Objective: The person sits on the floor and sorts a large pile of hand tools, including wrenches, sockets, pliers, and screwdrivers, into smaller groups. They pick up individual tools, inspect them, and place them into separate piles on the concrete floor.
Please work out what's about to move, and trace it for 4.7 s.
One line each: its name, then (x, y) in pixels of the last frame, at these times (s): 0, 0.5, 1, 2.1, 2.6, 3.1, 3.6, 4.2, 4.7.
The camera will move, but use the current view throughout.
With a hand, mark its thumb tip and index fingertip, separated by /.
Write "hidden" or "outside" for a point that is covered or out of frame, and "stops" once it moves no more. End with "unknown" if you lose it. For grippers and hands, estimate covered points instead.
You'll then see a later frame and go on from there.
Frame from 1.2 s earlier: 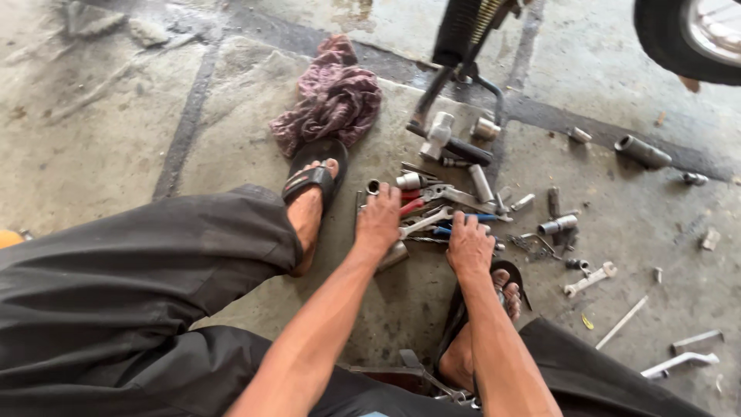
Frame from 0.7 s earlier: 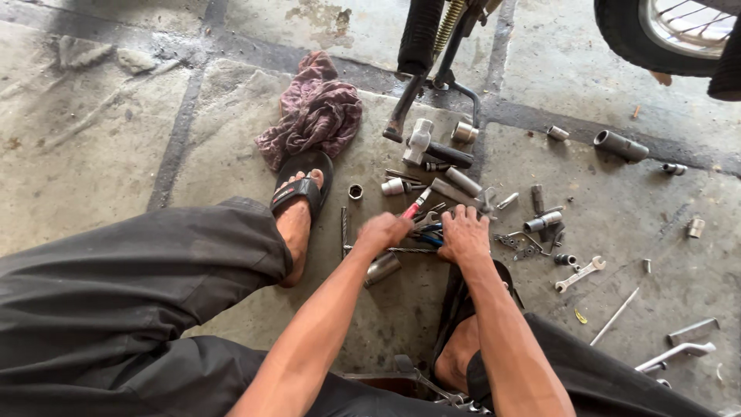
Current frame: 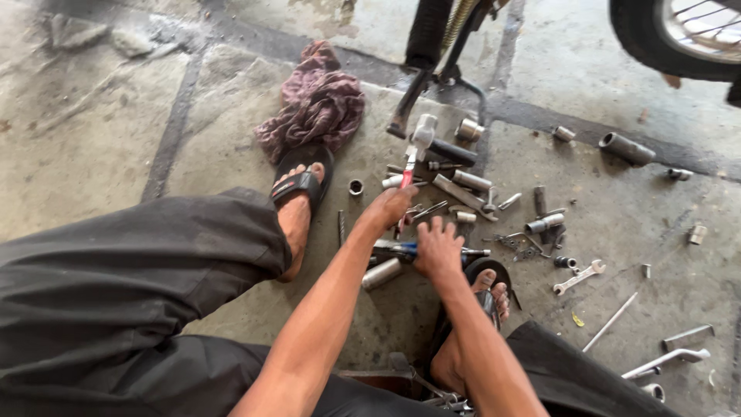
red-handled pliers: (408, 177) (400, 176) (449, 189) (438, 195) (463, 203) (516, 235) (494, 230) (486, 216) (496, 236)
blue-handled pliers: (406, 249) (405, 251) (443, 240) hidden (443, 241) (494, 258) (472, 262) (472, 255) (472, 249)
large silver wrench: (470, 199) (470, 199) (470, 199) (470, 199) (470, 199) (470, 199) (462, 203) (501, 203) (504, 223)
left hand: (415, 185)/(412, 205) (413, 186)/(410, 204) (451, 198)/(441, 200) (450, 208)/(448, 191) (439, 195)/(427, 181) (445, 211)/(451, 199) (441, 214)/(424, 217) (470, 233)/(464, 219) (391, 189)/(392, 171)
right hand: (422, 250)/(424, 232) (421, 247)/(423, 239) (462, 188)/(452, 193) (408, 207)/(424, 193) (448, 201)/(454, 200) (505, 225)/(508, 227) (479, 224)/(480, 228) (477, 215)/(467, 204) (495, 225)/(491, 218)

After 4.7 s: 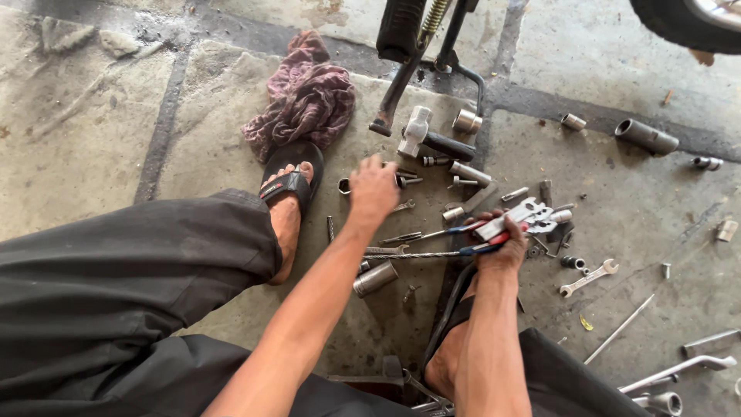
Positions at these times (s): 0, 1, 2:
open-ended steel wrench: (386, 250) (386, 250) (416, 265)
left hand: (395, 185)/(395, 166) (393, 186)/(393, 178) (373, 255)/(377, 248)
right hand: (507, 219)/(503, 211) (490, 217)/(489, 211) (490, 220)/(488, 215)

